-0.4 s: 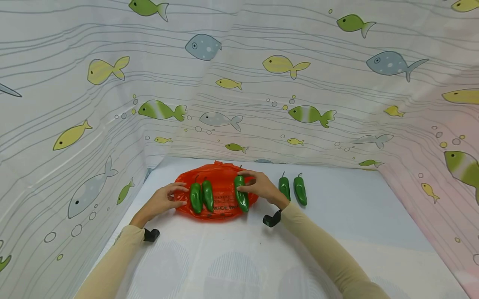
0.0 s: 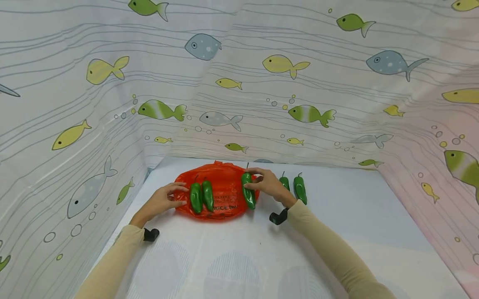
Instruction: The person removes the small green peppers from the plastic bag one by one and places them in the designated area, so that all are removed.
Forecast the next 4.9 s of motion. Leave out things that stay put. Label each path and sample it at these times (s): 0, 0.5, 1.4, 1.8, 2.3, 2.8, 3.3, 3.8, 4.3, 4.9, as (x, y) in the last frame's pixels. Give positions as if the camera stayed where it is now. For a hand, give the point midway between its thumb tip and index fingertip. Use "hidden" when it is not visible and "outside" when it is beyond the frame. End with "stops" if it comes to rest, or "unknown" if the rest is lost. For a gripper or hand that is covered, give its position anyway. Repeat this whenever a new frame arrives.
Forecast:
small green pepper: (249, 191) (257, 190) (274, 189) (284, 191) (296, 191) (306, 191) (314, 191) (318, 194) (315, 193) (313, 192)
right hand: (240, 180) (249, 178) (267, 178) (277, 179) (291, 179) (300, 179) (309, 179) (312, 182) (308, 181) (307, 181)

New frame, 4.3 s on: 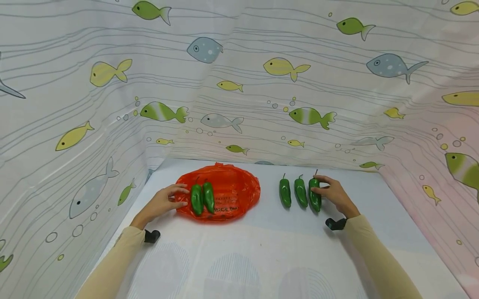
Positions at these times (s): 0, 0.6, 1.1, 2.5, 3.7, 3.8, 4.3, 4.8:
right hand: (309, 183) (308, 183) (308, 183) (287, 172) (247, 180) (243, 181) (228, 185) (216, 185)

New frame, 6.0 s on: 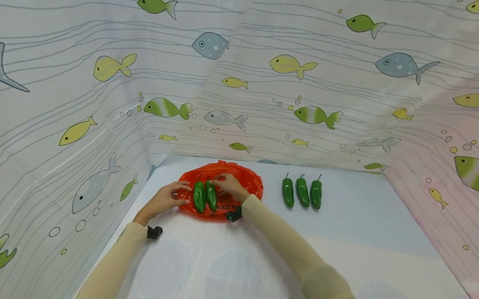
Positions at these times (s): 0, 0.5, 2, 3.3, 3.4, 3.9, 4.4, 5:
small green pepper: (211, 196) (211, 196) (212, 195) (217, 195) (218, 194) (223, 192) (231, 191) (240, 190)
right hand: (208, 181) (204, 183) (203, 184) (207, 182) (208, 181) (215, 178) (222, 177) (232, 176)

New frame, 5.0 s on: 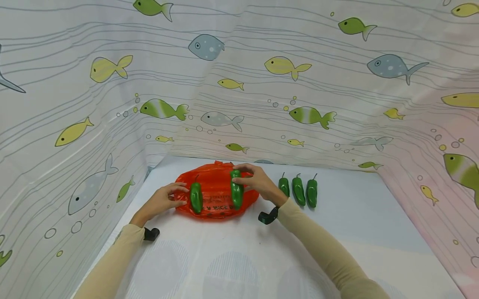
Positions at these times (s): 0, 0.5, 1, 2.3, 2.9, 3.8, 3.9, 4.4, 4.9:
small green pepper: (237, 189) (246, 190) (258, 190) (285, 190) (298, 191) (315, 191) (317, 192) (324, 194) (325, 193)
right hand: (229, 176) (238, 177) (250, 176) (280, 177) (293, 177) (311, 178) (312, 178) (319, 180) (321, 180)

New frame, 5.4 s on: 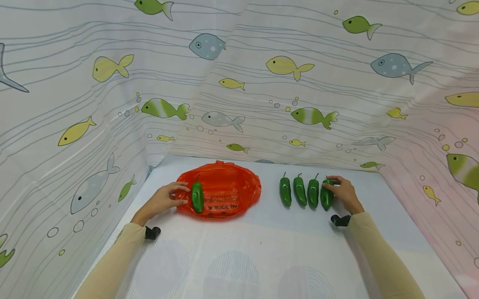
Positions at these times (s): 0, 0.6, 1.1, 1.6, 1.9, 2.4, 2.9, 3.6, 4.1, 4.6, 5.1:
right hand: (322, 182) (326, 178) (318, 170) (294, 169) (281, 170) (258, 174) (237, 179) (210, 186) (197, 188) (191, 187) (189, 186)

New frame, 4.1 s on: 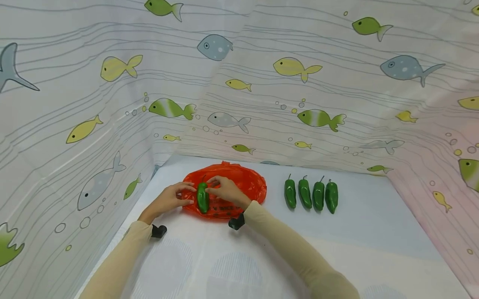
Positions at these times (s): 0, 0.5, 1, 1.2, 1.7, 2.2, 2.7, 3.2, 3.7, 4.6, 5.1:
small green pepper: (203, 198) (202, 197) (202, 198) (202, 198) (203, 200) (205, 201) (209, 199) (209, 197) (211, 201) (219, 197) (228, 192)
right hand: (202, 188) (196, 187) (194, 185) (193, 187) (192, 192) (195, 193) (198, 189) (197, 185) (199, 191) (207, 185) (217, 180)

